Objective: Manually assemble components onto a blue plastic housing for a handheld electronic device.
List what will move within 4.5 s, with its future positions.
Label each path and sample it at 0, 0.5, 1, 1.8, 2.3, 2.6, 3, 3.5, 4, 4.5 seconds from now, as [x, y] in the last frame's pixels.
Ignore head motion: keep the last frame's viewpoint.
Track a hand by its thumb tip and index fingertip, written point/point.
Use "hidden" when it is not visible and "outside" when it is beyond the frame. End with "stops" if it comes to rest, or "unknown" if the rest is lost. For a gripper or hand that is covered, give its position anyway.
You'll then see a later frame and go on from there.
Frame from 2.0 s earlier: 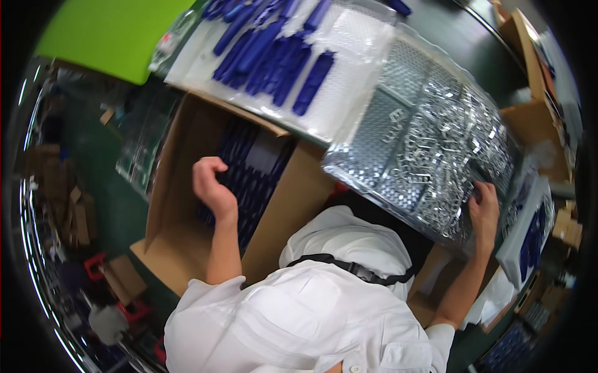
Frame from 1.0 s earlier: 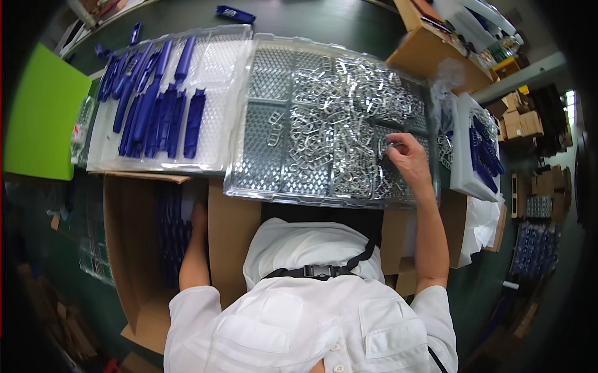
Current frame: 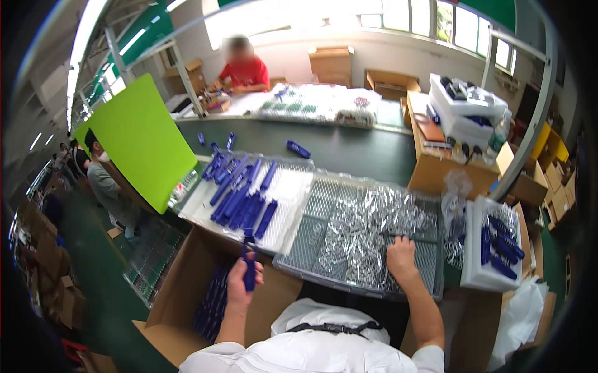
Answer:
blue plastic housing: [249, 263] [361, 254] [387, 275] [390, 283] [392, 282] [393, 284] [389, 285] [393, 282] [389, 283] [393, 279]
chrome button frame: [410, 252] [415, 251] [403, 271] [387, 283] [390, 285] [390, 287] [392, 286] [394, 285] [396, 283] [399, 277]
left hand: [241, 261]/[252, 255] [359, 263]/[367, 252] [379, 285]/[389, 275] [381, 294]/[389, 292] [385, 290]/[385, 294] [384, 291]/[381, 295] [379, 287]/[376, 292] [377, 288]/[383, 282] [376, 296]/[383, 273] [377, 294]/[392, 275]
right hand: [393, 253]/[393, 252] [416, 251]/[418, 247] [411, 271]/[414, 263] [400, 278]/[403, 277] [397, 279]/[408, 267] [398, 279]/[408, 269] [392, 282]/[402, 273] [402, 277]/[410, 268] [409, 280]/[415, 269] [408, 278]/[412, 264]

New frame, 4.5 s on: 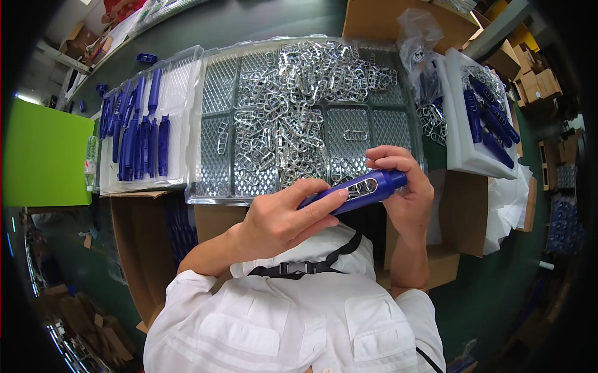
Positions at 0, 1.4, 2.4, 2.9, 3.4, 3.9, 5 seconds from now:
blue plastic housing: hidden hidden hidden hidden [166, 239] [301, 214] [325, 207]
chrome button frame: hidden hidden [361, 145] [355, 148] [363, 163] [314, 207] [328, 207]
left hand: [331, 222]/[346, 191] [135, 218]/[141, 215] [186, 207]/[181, 209] [184, 212]/[178, 212] [159, 239]/[160, 230] [284, 223]/[308, 203] [321, 219]/[328, 203]
right hand: [376, 181]/[378, 161] [356, 166]/[351, 152] [371, 144]/[365, 132] [366, 142]/[362, 135] [375, 157]/[376, 148] [335, 205]/[336, 194] [336, 199]/[351, 175]

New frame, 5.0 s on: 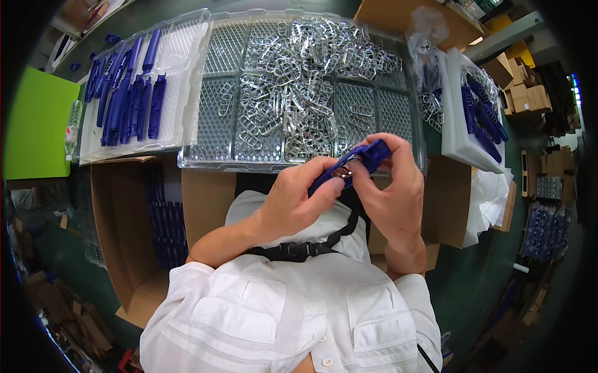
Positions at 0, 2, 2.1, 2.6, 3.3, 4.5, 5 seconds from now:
blue plastic housing: [348, 166] outside [170, 7] stops
chrome button frame: [344, 170] outside hidden hidden hidden hidden hidden
chrome button frame: hidden hidden hidden hidden hidden [398, 143] [377, 151]
left hand: [335, 184]/[341, 168] outside outside unknown
right hand: [353, 162]/[372, 138] [383, 159]/[386, 148] [386, 161]/[389, 149] [386, 127]/[388, 116] [373, 118]/[367, 93] [407, 140]/[410, 130] [387, 148]/[390, 142]

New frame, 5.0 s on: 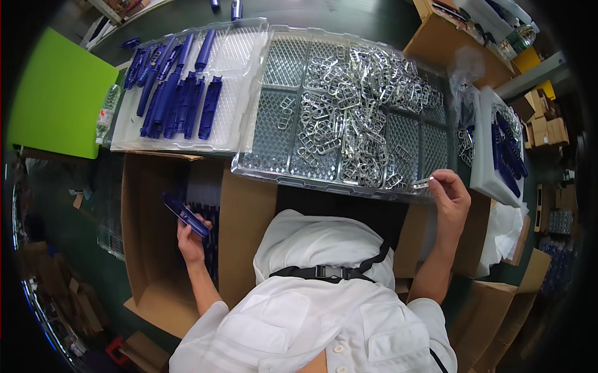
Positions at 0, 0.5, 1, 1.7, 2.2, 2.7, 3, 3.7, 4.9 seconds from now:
blue plastic housing: [187, 215] [367, 194] [412, 203] [414, 191] [421, 195] [418, 199] [415, 192] [403, 180] [412, 193]
chrome button frame: [422, 184] [434, 206] [423, 209] [422, 197] hidden hidden hidden hidden hidden
left hand: [188, 224]/[189, 206] [357, 211]/[370, 195] [396, 220]/[408, 212] [401, 200]/[401, 204] [402, 196]/[407, 192] [404, 197]/[406, 198] [400, 189]/[395, 195] [390, 181]/[389, 187] [403, 190]/[399, 200]
right hand: [431, 181]/[434, 177] [443, 203]/[453, 193] [435, 205]/[441, 199] [427, 195]/[444, 190] [438, 205]/[452, 202] [432, 209]/[445, 210] [429, 203]/[441, 203] [416, 187]/[424, 185] [425, 196]/[430, 188]

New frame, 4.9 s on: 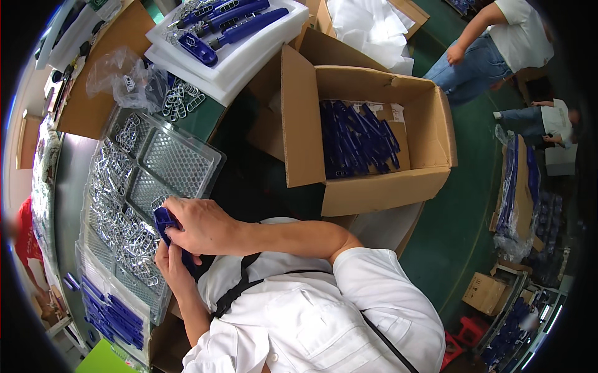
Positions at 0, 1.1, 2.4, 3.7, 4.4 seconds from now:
blue plastic housing: [172, 235] [169, 234] [158, 234] [155, 249] [146, 254]
chrome button frame: hidden hidden [153, 225] [152, 246] [148, 256]
left hand: [172, 236]/[184, 238] [165, 236]/[173, 225] [162, 237]/[162, 226] [159, 255]/[159, 247] [167, 263]/[156, 254]
right hand: [171, 229]/[171, 212] [168, 233]/[169, 220] [156, 225]/[160, 213] [148, 249]/[143, 234] [153, 255]/[138, 247]

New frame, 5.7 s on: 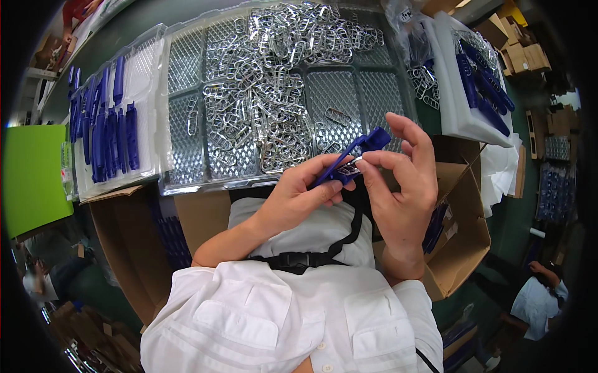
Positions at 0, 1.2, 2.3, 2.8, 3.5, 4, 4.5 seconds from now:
blue plastic housing: [348, 160] [338, 152] [309, 156] outside outside stops
chrome button frame: [349, 168] [332, 157] [315, 157] hidden hidden hidden hidden
left hand: [338, 185]/[348, 160] [326, 164]/[325, 163] [293, 187]/[282, 147] outside [134, 33]/[149, 29] [151, 88]/[161, 82] [210, 75]/[222, 73]
right hand: [367, 164]/[373, 155] [335, 152]/[351, 135] [344, 141]/[341, 117] [438, 205]/[445, 200] [418, 227]/[420, 228] [401, 216]/[409, 218] [430, 220]/[429, 220]

